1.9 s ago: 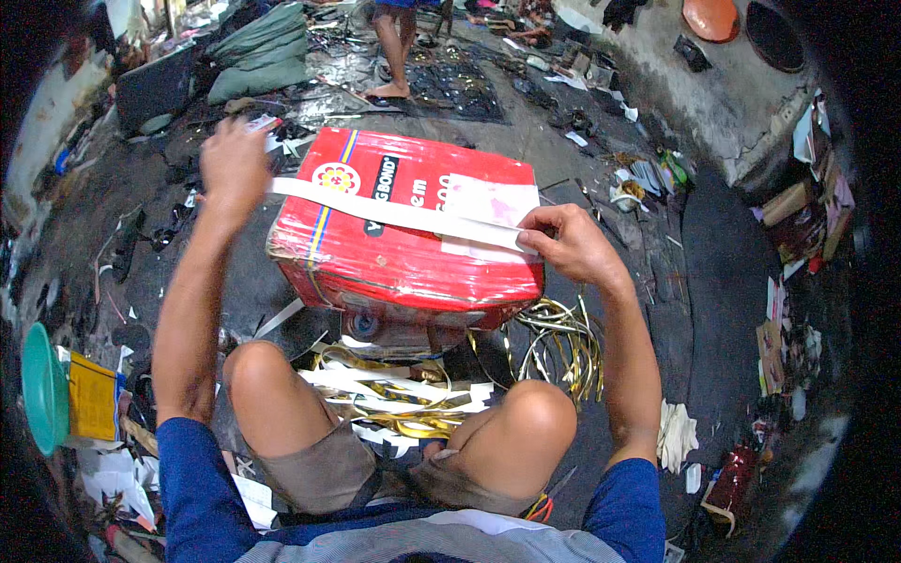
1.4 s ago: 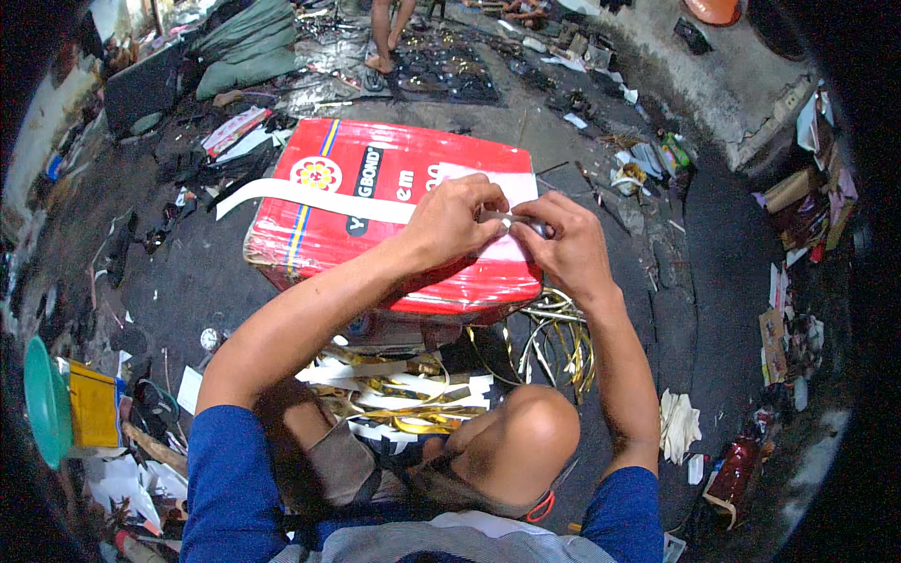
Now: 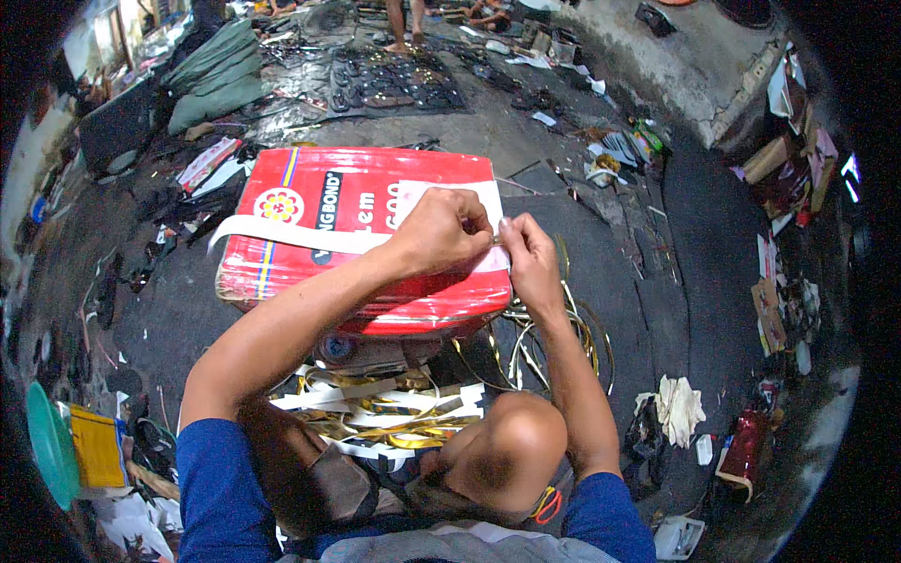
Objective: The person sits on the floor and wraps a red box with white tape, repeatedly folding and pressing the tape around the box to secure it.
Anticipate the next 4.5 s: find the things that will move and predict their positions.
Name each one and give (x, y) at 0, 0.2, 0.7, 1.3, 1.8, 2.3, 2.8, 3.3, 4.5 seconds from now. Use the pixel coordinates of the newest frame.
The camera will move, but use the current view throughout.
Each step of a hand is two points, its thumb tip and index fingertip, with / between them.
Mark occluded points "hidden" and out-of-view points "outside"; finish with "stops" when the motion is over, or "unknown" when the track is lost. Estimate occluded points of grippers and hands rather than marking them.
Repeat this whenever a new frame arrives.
white and gold strip: (352, 242) (356, 245) (368, 243) (361, 244) (340, 247) (449, 326) (473, 303) (476, 304) hidden
left hand: (486, 233)/(480, 231) (489, 236)/(483, 237) (499, 238)/(495, 236) (487, 236)/(482, 234) (493, 242)/(489, 240) (471, 240)/(466, 239) (469, 256)/(487, 246) (474, 251)/(489, 248) (498, 290)/(517, 224)
right hand: (501, 221)/(507, 244) (511, 219)/(507, 242) (536, 191)/(509, 218) (499, 219)/(488, 236) (474, 300)/(469, 307) (450, 337)/(450, 341) (473, 341)/(478, 347) (475, 347)/(481, 354) (452, 416)/(445, 397)

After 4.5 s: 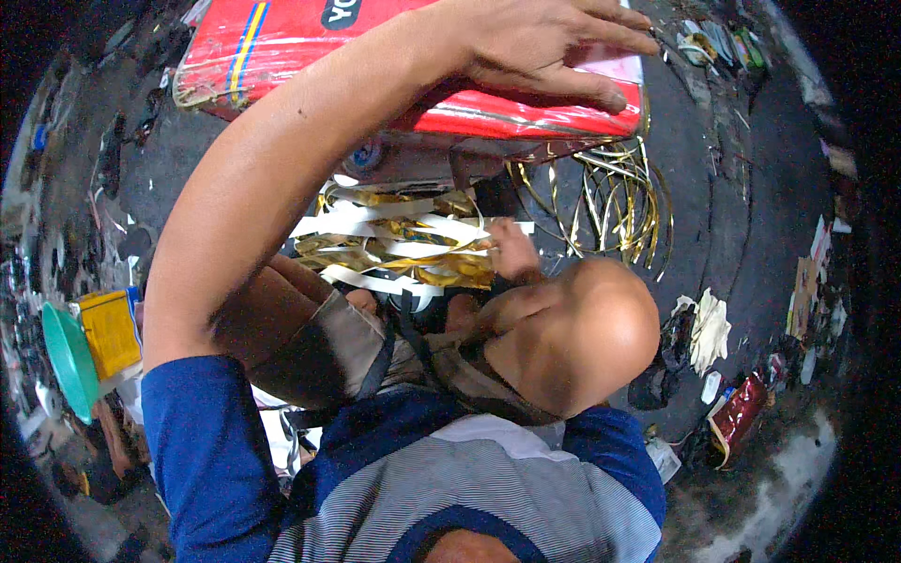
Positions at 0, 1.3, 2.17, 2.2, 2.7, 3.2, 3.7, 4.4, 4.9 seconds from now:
white and gold strip: hidden (381, 209) (284, 98) (315, 56) (379, 14) (366, 14) (367, 11) (377, 11) (396, 11)
left hand: (616, 108)/(648, 37) (334, 203)/(325, 199) (255, 157)/(265, 105) (234, 145)/(237, 98) outside (568, 45)/(561, 21) (568, 53)/(561, 34) (569, 35)/(559, 33) (600, 44)/(590, 40)
right hand: (492, 252)/(488, 229) (547, 253)/(549, 248) (572, 69)/(552, 43) (599, 43)/(583, 30) (553, 24)/outside (597, 52)/(605, 36) (601, 68)/(604, 51) (594, 45)/(597, 41) (621, 37)/(621, 69)

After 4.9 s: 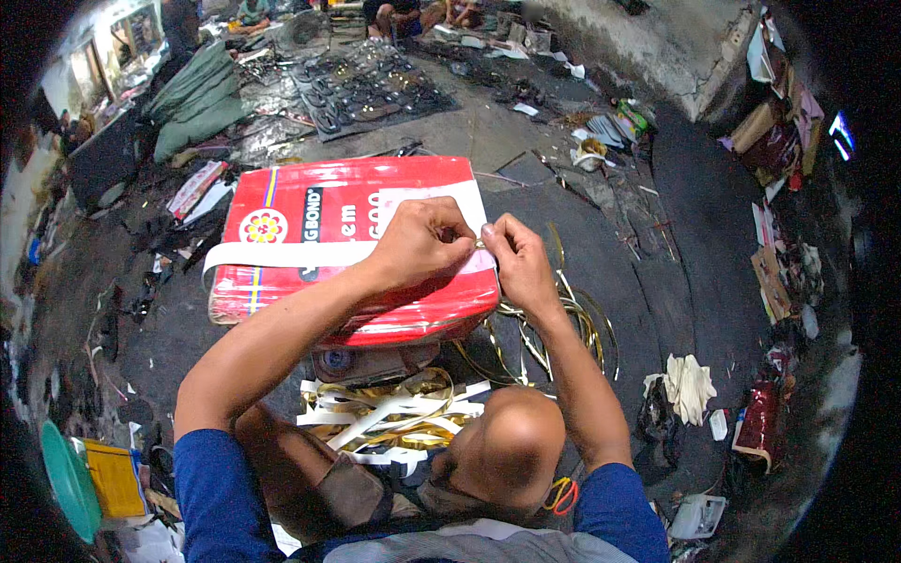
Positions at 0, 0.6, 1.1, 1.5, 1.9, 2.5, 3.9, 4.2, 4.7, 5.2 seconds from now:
white and gold strip: (338, 255) (345, 253) (337, 259) (328, 248) (460, 337) (469, 309) (537, 289) (572, 309) hidden hidden
white and gold strip: hidden hidden hidden hidden hidden hidden hidden hidden (354, 430) (434, 403)
left hand: (470, 240)/(464, 239) (483, 237)/(476, 239) (468, 235)/(465, 237) (469, 238)/(464, 238) (465, 238)/(459, 239) (463, 253)/(478, 243) (477, 314)/(503, 222) (488, 298)/(485, 207) (480, 298)/(482, 240) (435, 427)/(434, 405)
right hand: (485, 225)/(493, 247) (495, 190)/(489, 214) (480, 226)/(475, 240) (466, 290)/(458, 302) (456, 324)/(460, 327) (471, 345)/(474, 346) (569, 343)/(568, 345) (593, 362)/(596, 362) (401, 446)/(403, 440) (431, 409)/(426, 395)

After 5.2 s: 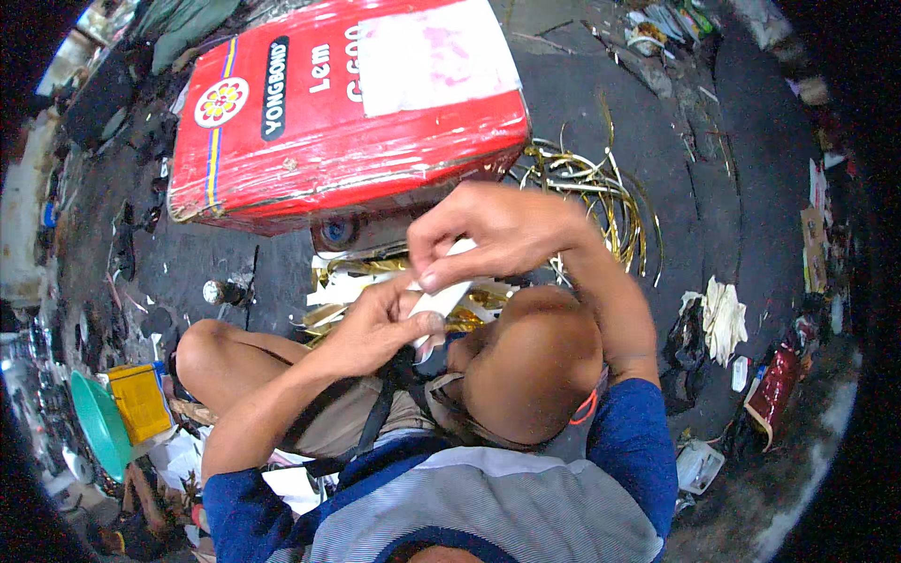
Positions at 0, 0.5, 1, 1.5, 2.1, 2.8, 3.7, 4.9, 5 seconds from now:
white and gold strip: (443, 289) (284, 121) (288, 117) (299, 109) (303, 107) (326, 109) (330, 119) (504, 181) (502, 180)
left hand: (443, 320)/(447, 290) (154, 194)/(149, 192) (469, 84)/(460, 69) (467, 100)/(459, 83) (459, 83)/(454, 85) (503, 80)/(490, 79) (503, 78)/(494, 79) (483, 96)/(509, 84) (478, 94)/(500, 86)
right hand: (435, 297)/(435, 277) (464, 68)/(471, 66) (486, 79)/(494, 59) (496, 106)/(489, 81) (497, 90)/(494, 78) (516, 64)/(522, 91) (515, 35)/(518, 57) (501, 205)/(513, 210) (501, 208)/(513, 210)

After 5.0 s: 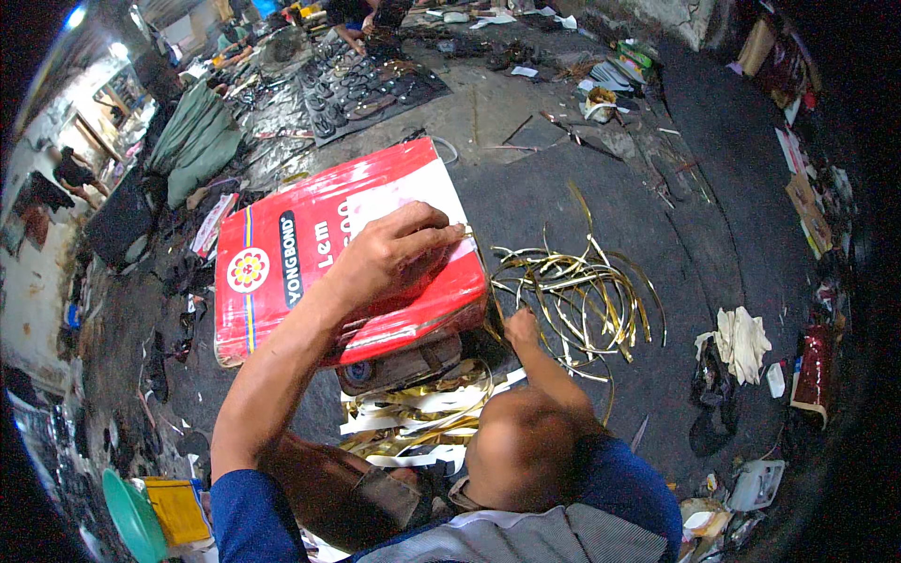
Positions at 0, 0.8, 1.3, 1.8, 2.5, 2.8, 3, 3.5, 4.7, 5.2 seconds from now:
white and gold strip: (496, 298) (536, 297) (600, 262) hidden hidden hidden hidden hidden hidden hidden
white and gold strip: hidden hidden hidden hidden (475, 408) (460, 418) (452, 404) (485, 382) (433, 321) (403, 327)
left hand: (446, 245)/(460, 235) (463, 257)/(472, 216) (485, 279)/(486, 193) (506, 382)/(501, 353) (446, 383)/(456, 410) (463, 405)/(452, 388) (456, 383)/(450, 378) (448, 428)/(459, 416) (407, 452)/(409, 440) (399, 455)/(422, 443)
right hand: (506, 318)/(518, 317) (534, 322)/(543, 320) (556, 318)/(558, 318) (485, 365)/(483, 364) (493, 396)/(483, 388) (474, 408)/(461, 396) (476, 405)/(467, 396) (522, 347)/(512, 350) (535, 10)/(507, 15) (481, 5)/(466, 11)

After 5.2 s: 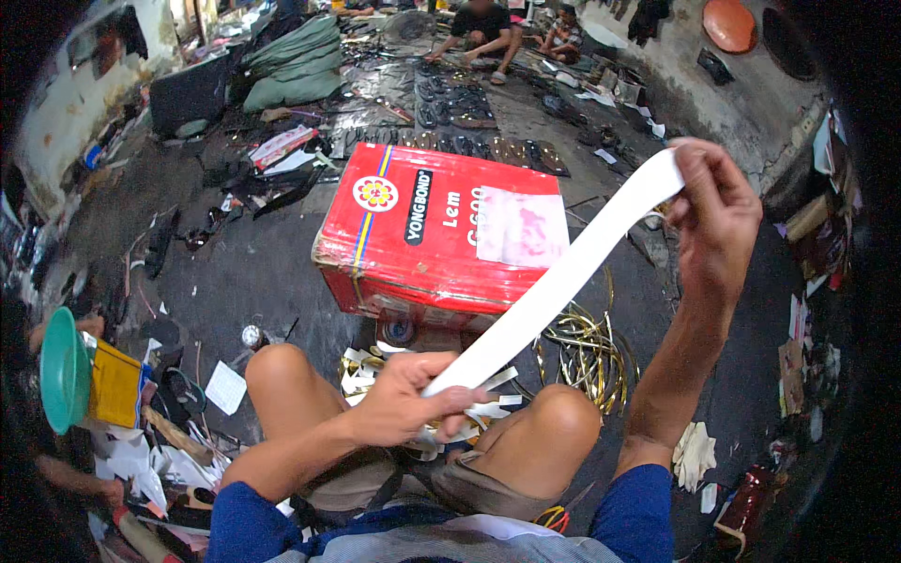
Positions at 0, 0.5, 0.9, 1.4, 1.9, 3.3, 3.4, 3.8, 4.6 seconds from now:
white and gold strip: (560, 284) (421, 235) (405, 230) (411, 222) (415, 226) (432, 240) (433, 241) (408, 239) (516, 334)
left hand: (472, 395)/(487, 392) (328, 172)/(327, 140) (525, 244)/(521, 234) (526, 252)/(522, 245) (526, 246)/(521, 245) (553, 251)/(545, 248) stops
right hand: (680, 152)/(668, 146) (539, 241)/(539, 227) (545, 246)/(546, 237) (546, 259)/(546, 247) (546, 249)/(553, 244) (559, 226)/(558, 238) (559, 228)/(556, 240) (521, 293)/(517, 299) (503, 338)/(504, 344)

